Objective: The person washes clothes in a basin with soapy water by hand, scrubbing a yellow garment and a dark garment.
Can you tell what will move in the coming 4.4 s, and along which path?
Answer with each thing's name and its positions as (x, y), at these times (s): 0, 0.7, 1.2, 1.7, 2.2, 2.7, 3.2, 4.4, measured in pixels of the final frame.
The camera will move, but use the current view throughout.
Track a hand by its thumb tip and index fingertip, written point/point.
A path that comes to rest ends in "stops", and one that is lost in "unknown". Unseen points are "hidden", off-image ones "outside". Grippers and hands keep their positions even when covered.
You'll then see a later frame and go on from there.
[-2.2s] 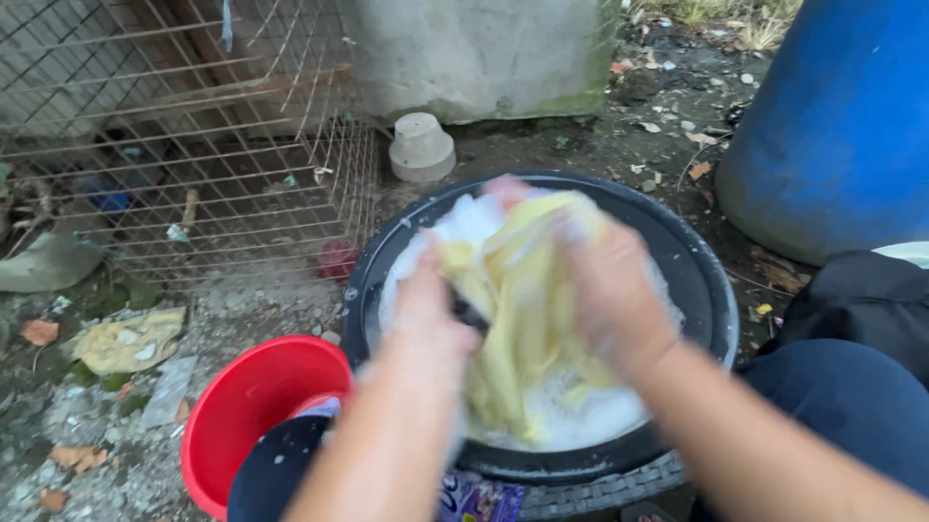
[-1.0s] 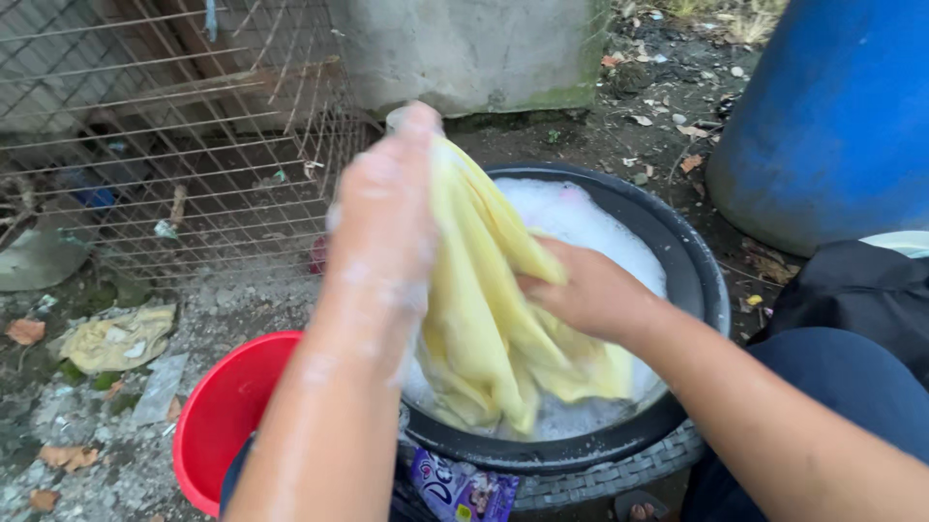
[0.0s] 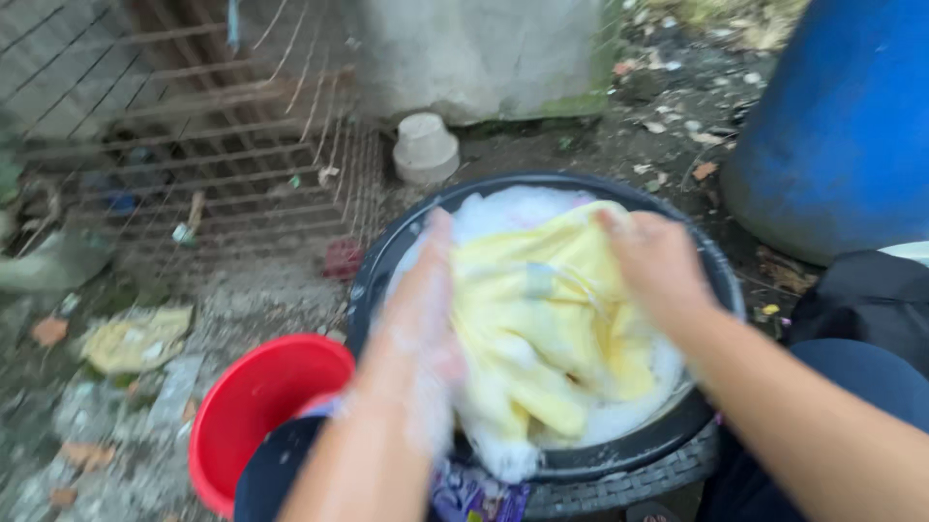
yellow garment with dark trim: (540, 319) (542, 322) (524, 335) (520, 313) (543, 313) (544, 319) (520, 307) (535, 293)
left hand: (443, 226)/(508, 241) (458, 262)/(439, 221) (543, 273)/(532, 240) (509, 209)/(502, 222) (484, 202)/(523, 211) (505, 214)/(530, 222) (495, 319)/(470, 303) (473, 219)/(507, 209)
right hand: (602, 213)/(599, 233) (623, 191)/(629, 165) (578, 292)/(575, 283) (543, 301)/(571, 253) (482, 231)/(484, 236) (559, 189)/(571, 219) (586, 199)/(615, 147) (454, 271)/(458, 249)

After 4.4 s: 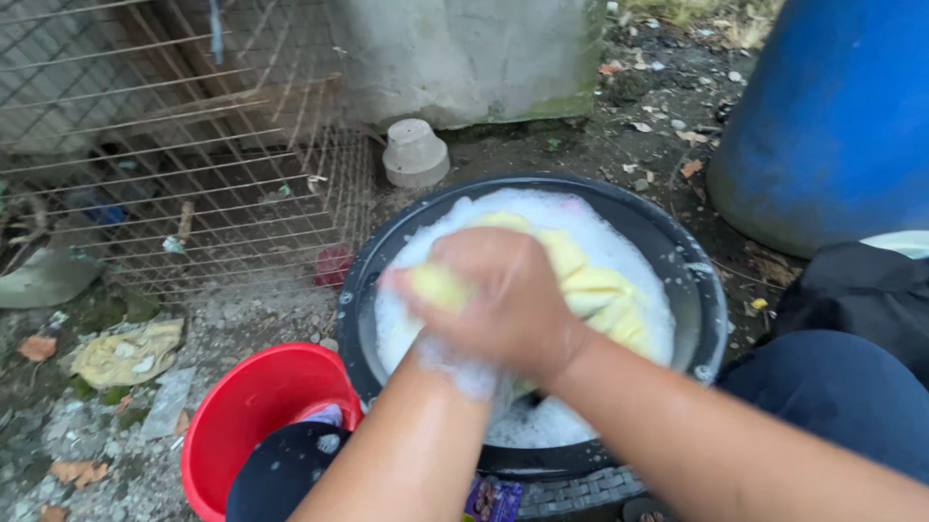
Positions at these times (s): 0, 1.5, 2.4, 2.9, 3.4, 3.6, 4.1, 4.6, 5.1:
yellow garment with dark trim: (537, 290) (563, 314) (549, 296) (591, 292) (553, 278) (544, 326) (547, 262) (519, 331) (535, 336)
left hand: (476, 218)/(510, 209) (519, 222)/(548, 214) (495, 181)/(494, 207) (554, 253)/(529, 241) (442, 156)/(511, 164) (500, 190)/(551, 199) (513, 230)/(494, 195) (409, 322)/(385, 292) (475, 297)/(463, 246)
right hand: (458, 268)/(462, 247) (501, 179)/(510, 196) (552, 179)/(554, 184) (609, 128)/(608, 147) (590, 193)/(554, 167) (469, 264)/(483, 240) (591, 120)/(611, 120) (579, 345)/(581, 358) (471, 298)/(473, 284)

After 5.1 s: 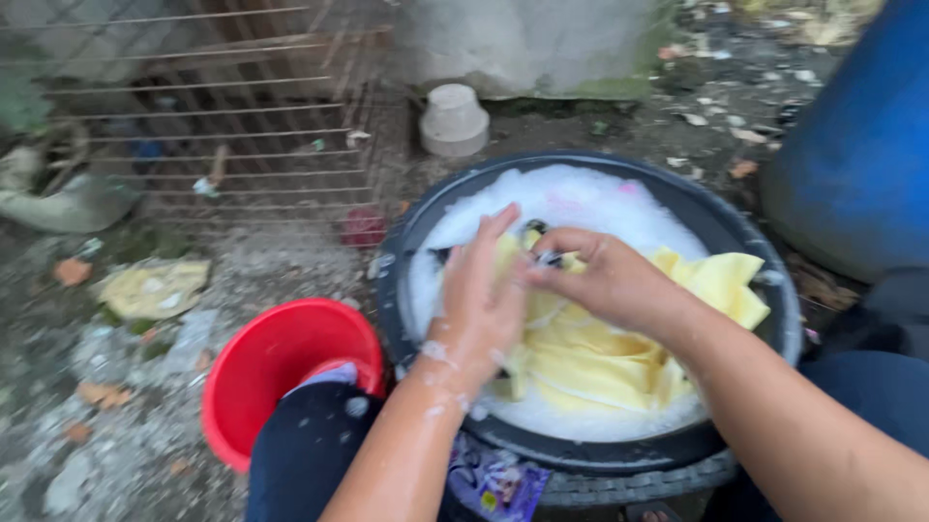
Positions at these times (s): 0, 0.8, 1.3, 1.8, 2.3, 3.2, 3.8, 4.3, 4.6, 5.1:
yellow garment with dark trim: (602, 326) (605, 345) (605, 334) (613, 317) (620, 276) (583, 328) (564, 282) (627, 318) (604, 301) (559, 314)
left hand: (536, 278)/(526, 223) (548, 243)/(575, 246) (514, 217)/(546, 245) (503, 246)/(520, 263) (578, 241)/(573, 246) (543, 186)/(560, 228) (479, 195)/(521, 182) (552, 224)/(572, 245) (574, 175)/(560, 202) (369, 155)/(435, 161)
right hand: (525, 279)/(525, 265) (532, 207)/(542, 253) (582, 192)/(574, 230) (506, 286)/(533, 308) (704, 77)/(668, 80) (629, 215)/(644, 211) (585, 198)/(552, 176) (492, 314)/(501, 300) (653, 119)/(659, 162) (597, 246)/(588, 279)

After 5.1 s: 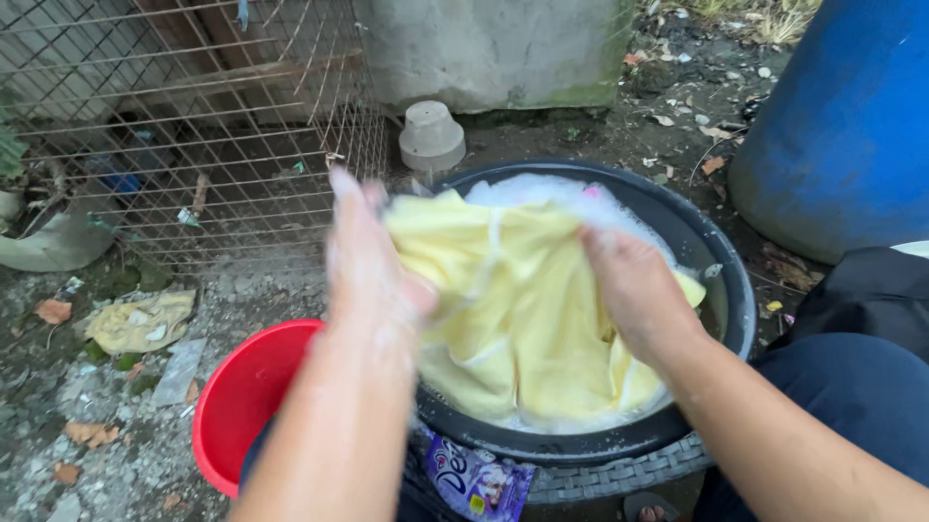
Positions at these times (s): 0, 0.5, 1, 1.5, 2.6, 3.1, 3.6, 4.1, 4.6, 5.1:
yellow garment with dark trim: (525, 312) (577, 346) (583, 328) (564, 318) (562, 278) (559, 340) (586, 298) (535, 285) (542, 322) (554, 284)
left hand: (329, 169)/(395, 172) (504, 238)/(533, 248) (540, 276)/(536, 321) (499, 200)/(491, 182) (447, 132)/(469, 141) (550, 280)/(520, 253) (566, 240)/(549, 234) (416, 169)/(466, 167) (532, 214)/(551, 220) (487, 174)/(438, 141)
right hand: (560, 244)/(556, 277) (531, 216)/(528, 240) (598, 142)/(635, 211) (526, 262)/(516, 208) (599, 179)/(596, 187) (604, 283)/(602, 258) (622, 138)/(625, 131) (610, 174)/(560, 159) (479, 276)/(513, 236) (594, 164)/(592, 188)

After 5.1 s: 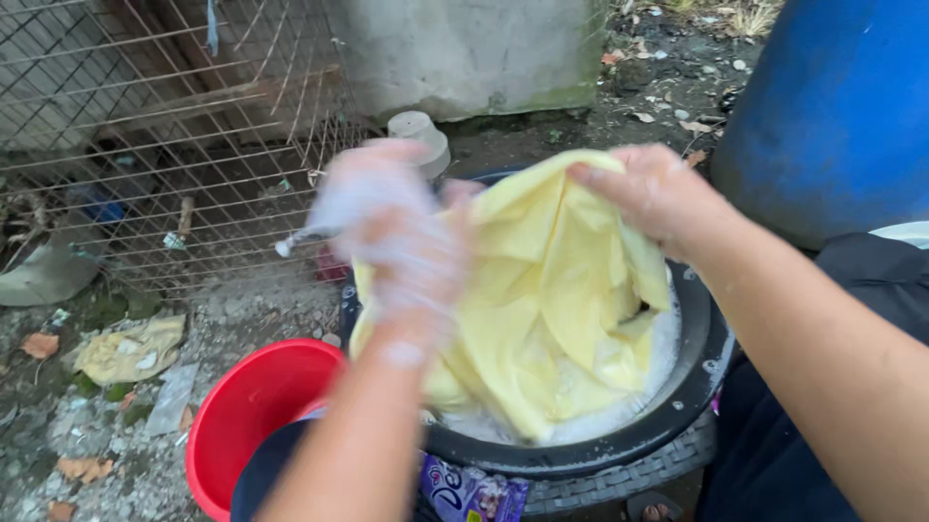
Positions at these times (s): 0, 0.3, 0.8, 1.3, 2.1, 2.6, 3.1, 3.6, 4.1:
yellow garment with dark trim: (540, 290) (566, 288) (517, 271) (523, 317) (513, 260) (628, 272) (575, 384) (562, 369) (546, 359)
left hand: (466, 184)/(416, 153) (547, 271)/(535, 271) (504, 112)/(506, 116) (567, 206)/(586, 209) (457, 88)/(460, 93) (508, 245)/(481, 198) (507, 369)/(504, 355) (495, 289)/(445, 247) (409, 236)/(438, 226)
right hand: (576, 170)/(575, 194) (615, 76)/(604, 113) (544, 231)/(520, 186) (476, 269)/(470, 267) (647, 184)/(650, 179) (696, 112)/(671, 76) (577, 263)/(547, 240) (493, 201)/(491, 212) (546, 232)/(537, 228)

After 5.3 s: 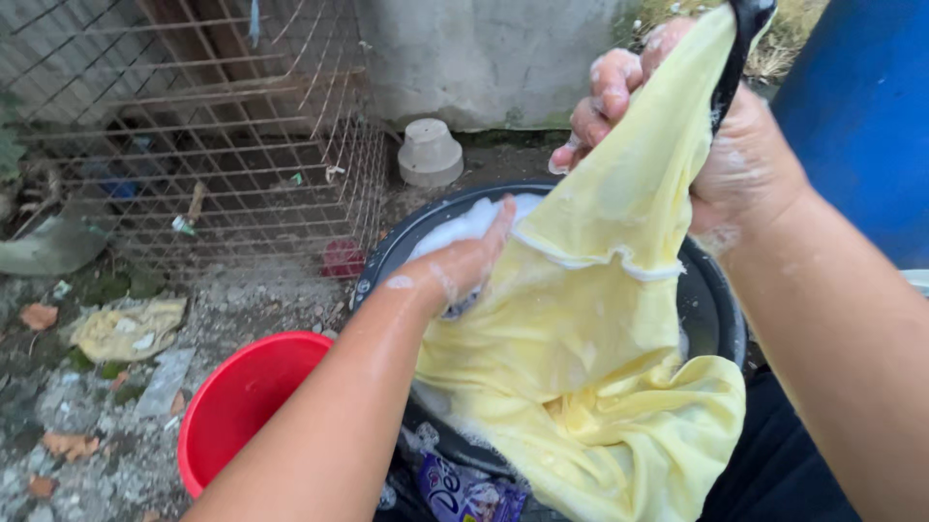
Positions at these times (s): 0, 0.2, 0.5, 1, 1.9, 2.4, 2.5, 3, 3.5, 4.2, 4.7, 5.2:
yellow garment with dark trim: (595, 326) (610, 334) (575, 335) (549, 329) (596, 358) (538, 345) (544, 331) (570, 398) (546, 355) (567, 358) (554, 348) (557, 389)
left hand: (508, 213)/(500, 262) (546, 288)/(541, 314) (436, 173)/(444, 175) (416, 113)/(458, 113) (524, 248)/(555, 259) (391, 141)/(429, 133) (352, 165)/(388, 146) (544, 267)/(557, 265) (472, 152)/(494, 160) (548, 216)/(497, 214) (409, 186)/(432, 181) (540, 246)/(553, 257)
right hand: (672, 65)/(651, 79) (719, 91)/(692, 120) (821, 176)/(762, 193) (571, 255)/(566, 257) (618, 182)/(623, 213) (521, 294)/(518, 283) (608, 220)/(571, 234) (535, 246)/(535, 268) (568, 318)/(532, 296) (544, 193)/(534, 204) (607, 216)/(570, 225) (502, 282)/(509, 281)

